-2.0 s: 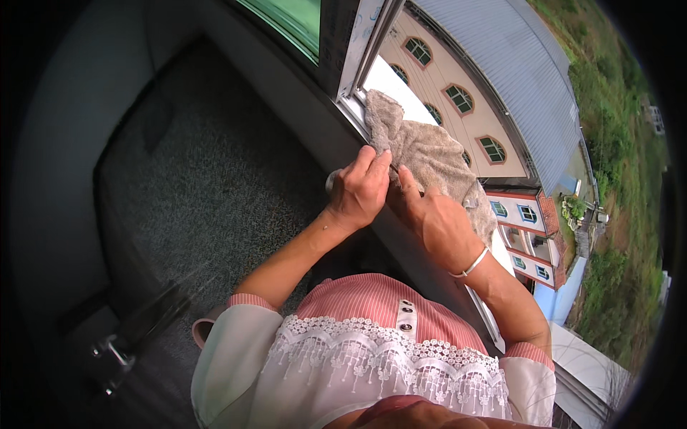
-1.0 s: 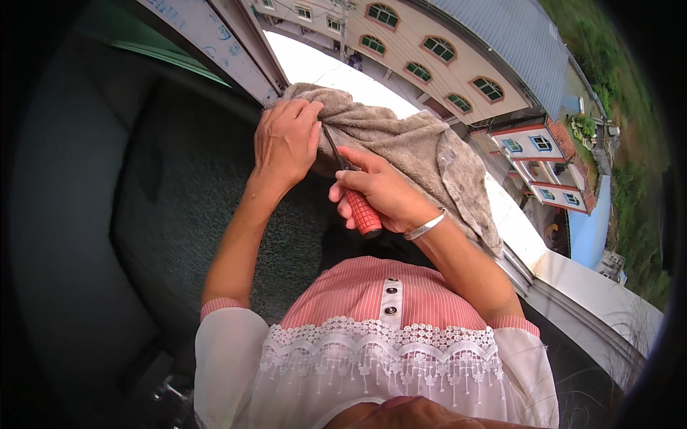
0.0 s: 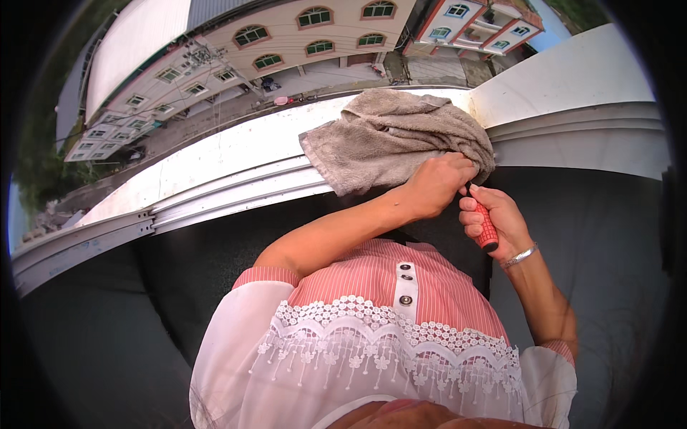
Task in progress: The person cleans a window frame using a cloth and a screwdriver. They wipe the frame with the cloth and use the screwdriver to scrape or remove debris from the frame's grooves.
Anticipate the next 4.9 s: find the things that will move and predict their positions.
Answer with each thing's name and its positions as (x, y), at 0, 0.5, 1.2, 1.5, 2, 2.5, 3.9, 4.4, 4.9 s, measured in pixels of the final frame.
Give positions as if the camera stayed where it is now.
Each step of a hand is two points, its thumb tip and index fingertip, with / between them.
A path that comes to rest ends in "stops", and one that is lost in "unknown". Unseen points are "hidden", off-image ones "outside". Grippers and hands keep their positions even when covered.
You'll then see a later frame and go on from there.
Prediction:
grey-brown cloth: (392, 134) (453, 133) (423, 140) (411, 140) (434, 138) (360, 146) (373, 138) (369, 137) (354, 144)
red-handled screwdriver: (482, 218) (471, 216) (424, 215) (503, 175) (497, 150) (419, 170) (483, 152) (487, 175) (468, 185)
left hand: (458, 187)/(469, 176) (438, 155)/(453, 140) (349, 161)/(378, 147) (365, 143)/(362, 131) (401, 165)/(421, 154) (318, 174)/(344, 164) (336, 165)/(350, 150) (337, 166)/(350, 150) (299, 184)/(302, 153)
right hand: (471, 183)/(466, 191) (480, 190)/(471, 185) (414, 208)/(405, 216) (505, 197)/(500, 177) (512, 185)/(510, 185) (441, 189)/(437, 177) (496, 162)/(504, 174) (472, 170)/(480, 182) (453, 183)/(457, 180)

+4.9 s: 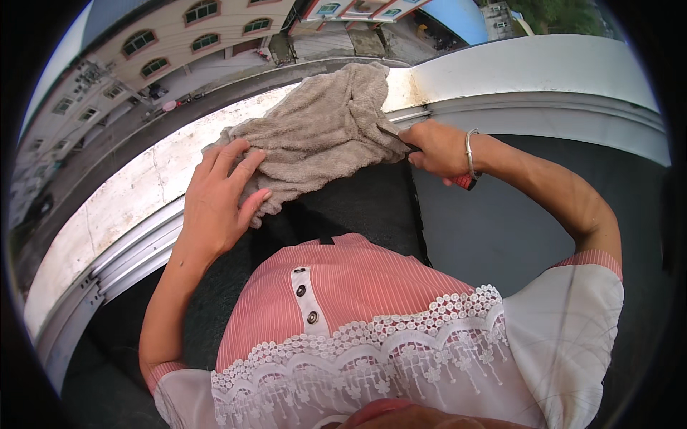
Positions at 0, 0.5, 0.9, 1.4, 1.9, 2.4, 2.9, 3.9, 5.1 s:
grey-brown cloth: (317, 134) (247, 149) (218, 34) (261, 170) (228, 176) (301, 133) (284, 113) (270, 117) (349, 154)
red-handled screwdriver: (427, 156) (306, 176) (384, 66) (424, 157) (351, 152) (354, 160) (363, 167) (325, 214) (419, 182)
left hand: (261, 190)/(259, 154) (214, 189)/(209, 149) unknown
right hand: (414, 156)/(414, 152) (290, 188)/(266, 182) (376, 4)/outside (421, 159)/(413, 135) (376, 166)/(358, 146) (362, 173)/(347, 159) (364, 179)/(347, 163) (274, 174)/(257, 152) (418, 189)/(409, 182)

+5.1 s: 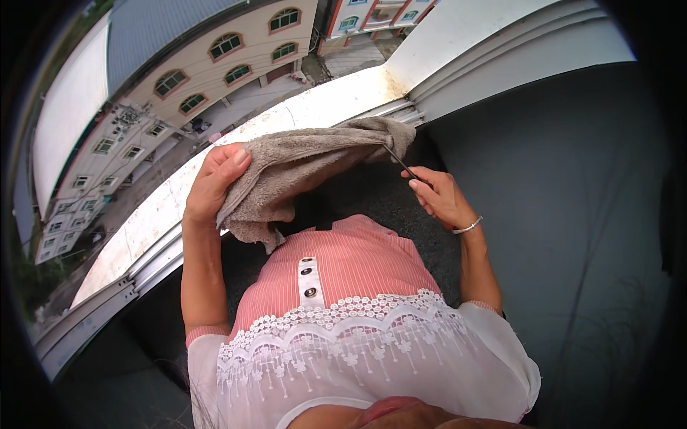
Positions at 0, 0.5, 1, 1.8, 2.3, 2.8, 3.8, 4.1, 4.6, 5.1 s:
grey-brown cloth: (301, 161) (325, 150) (354, 139) (338, 136) (333, 141) (324, 156) (342, 140) (333, 150) (341, 148) (343, 149)
red-handled screwdriver: (413, 176) (431, 142) (460, 147) (427, 132) (422, 184) (438, 183) (405, 214) (405, 173) (435, 158) (437, 170)
left hand: (242, 147)/(261, 155) (282, 163)/(284, 138) (309, 174)/(314, 154) (307, 180)/(312, 160) (306, 179)/(311, 160) (257, 148)/(253, 143) (386, 91)/(393, 81) (390, 125)/(407, 113) (359, 134)/(380, 126) (402, 121)/(414, 111)
right hand: (412, 183)/(405, 177) (431, 149)/(432, 147) (430, 133)/(434, 136) (425, 131)/(438, 141) (381, 153)/(394, 165) (424, 175)/(411, 153) (400, 213)/(413, 186) (409, 153)/(414, 136) (451, 144)/(419, 130) (409, 168)/(426, 146)

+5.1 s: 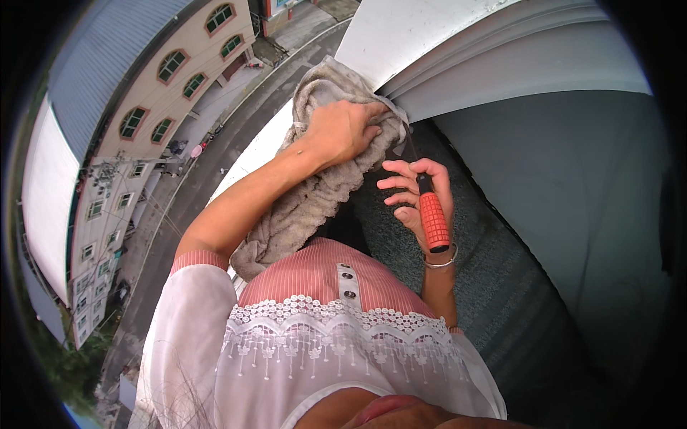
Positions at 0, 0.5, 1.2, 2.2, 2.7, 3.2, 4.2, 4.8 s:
grey-brown cloth: (320, 180) (302, 187) (323, 136) (327, 130) (320, 142) (297, 162) (307, 196) (296, 199)
red-handled screwdriver: (427, 193) (406, 162) (422, 147) (431, 128) (418, 162) (442, 174) (275, 116) (329, 179)
left hand: (373, 127)/(383, 109) (387, 137)/(397, 115) (401, 153)/(393, 147) (406, 135)/(402, 128) (393, 138)/(396, 127) (368, 172)/(363, 162) (354, 113)/(362, 112) (362, 128)/(373, 115)
right hand: (395, 201)/(408, 166) (398, 144)/(403, 127) (417, 117)/(411, 93) (432, 101)/(423, 94) (413, 160)/(413, 152) (436, 155)/(424, 148) (272, 118)/(264, 87) (309, 169)/(304, 153)

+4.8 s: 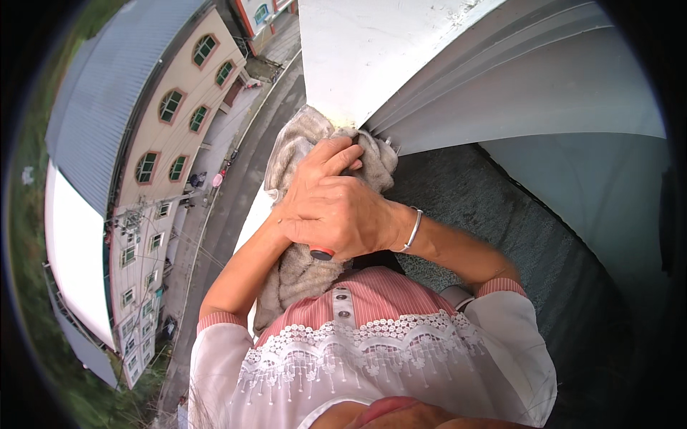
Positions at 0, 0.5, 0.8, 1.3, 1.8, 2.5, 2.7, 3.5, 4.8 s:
grey-brown cloth: (306, 252) (314, 258) (322, 264) (304, 202) (310, 190) (331, 242) (312, 270) (283, 266) (283, 266)
red-handled screwdriver: (325, 245) (360, 250) (337, 206) (338, 254) (365, 253) (296, 132) (270, 210) (431, 160) (342, 241)
left hand: (352, 168)/(360, 152) (361, 175)/(366, 155) (343, 177)/(350, 164) (369, 173)/(379, 163) (341, 245)/(351, 225) (348, 171)/(354, 148) (311, 219)/(314, 191) (401, 209)/(400, 201) (282, 184)/(328, 189)
right hand: (304, 239)/(293, 226) (333, 232)/(315, 225) (312, 187)/(298, 174) (314, 240)/(302, 218) (325, 240)/(313, 224) (283, 124)/(282, 95) (244, 216)/(236, 181) (395, 135)/(392, 119) (323, 243)/(304, 238)

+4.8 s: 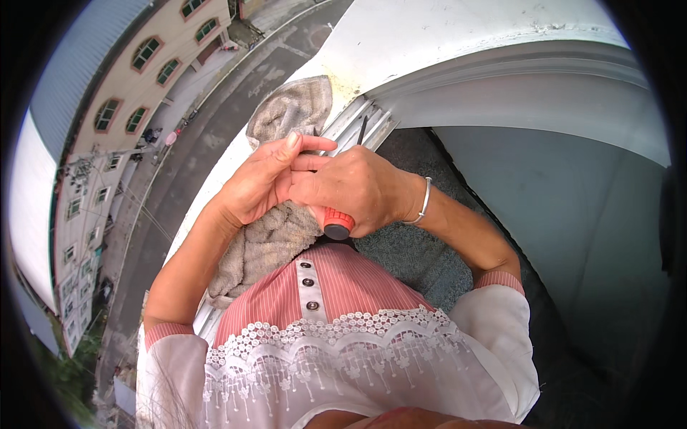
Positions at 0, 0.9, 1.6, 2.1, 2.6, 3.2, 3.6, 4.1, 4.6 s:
grey-brown cloth: (274, 225) (274, 225) (274, 225) (274, 225) (274, 225) (274, 225) (274, 225) (278, 207) (345, 182)
red-handled screwdriver: (343, 198) (349, 177) (320, 184) (363, 207) (365, 196) (323, 195) (365, 207) (370, 190) (454, 178)
left hand: (295, 125)/(332, 145) (294, 124)/(324, 139) (285, 127)/(322, 138) (295, 128)/(327, 137) (295, 130)/(325, 139) (295, 132)/(323, 140) (301, 138)/(327, 137) (297, 126)/(299, 104) (354, 69)/(349, 27)
right hand: (319, 198)/(305, 188) (333, 231)/(330, 218) (303, 200)/(287, 190) (340, 224)/(322, 212) (340, 246)/(323, 235) (307, 197)/(287, 175) (339, 203)/(325, 194) (347, 190)/(363, 181) (441, 157)/(460, 151)

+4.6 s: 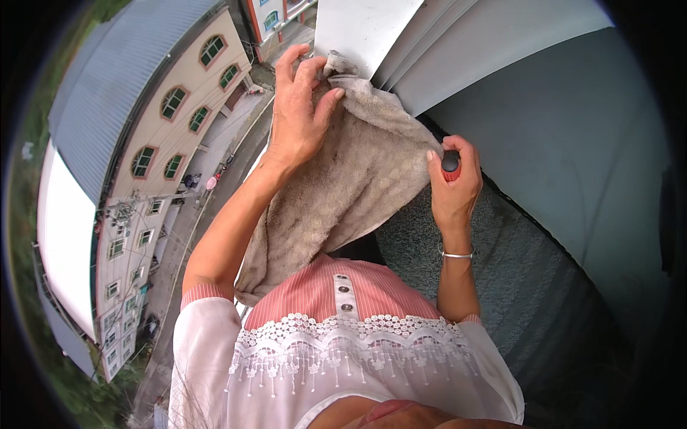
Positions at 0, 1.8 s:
grey-brown cloth: (338, 177) (297, 162)
red-handled screwdriver: (451, 167) (396, 190)
left hand: (339, 90)/(326, 58) (382, 150)/(389, 136)
right hand: (436, 151)/(449, 141) (374, 155)/(383, 148)

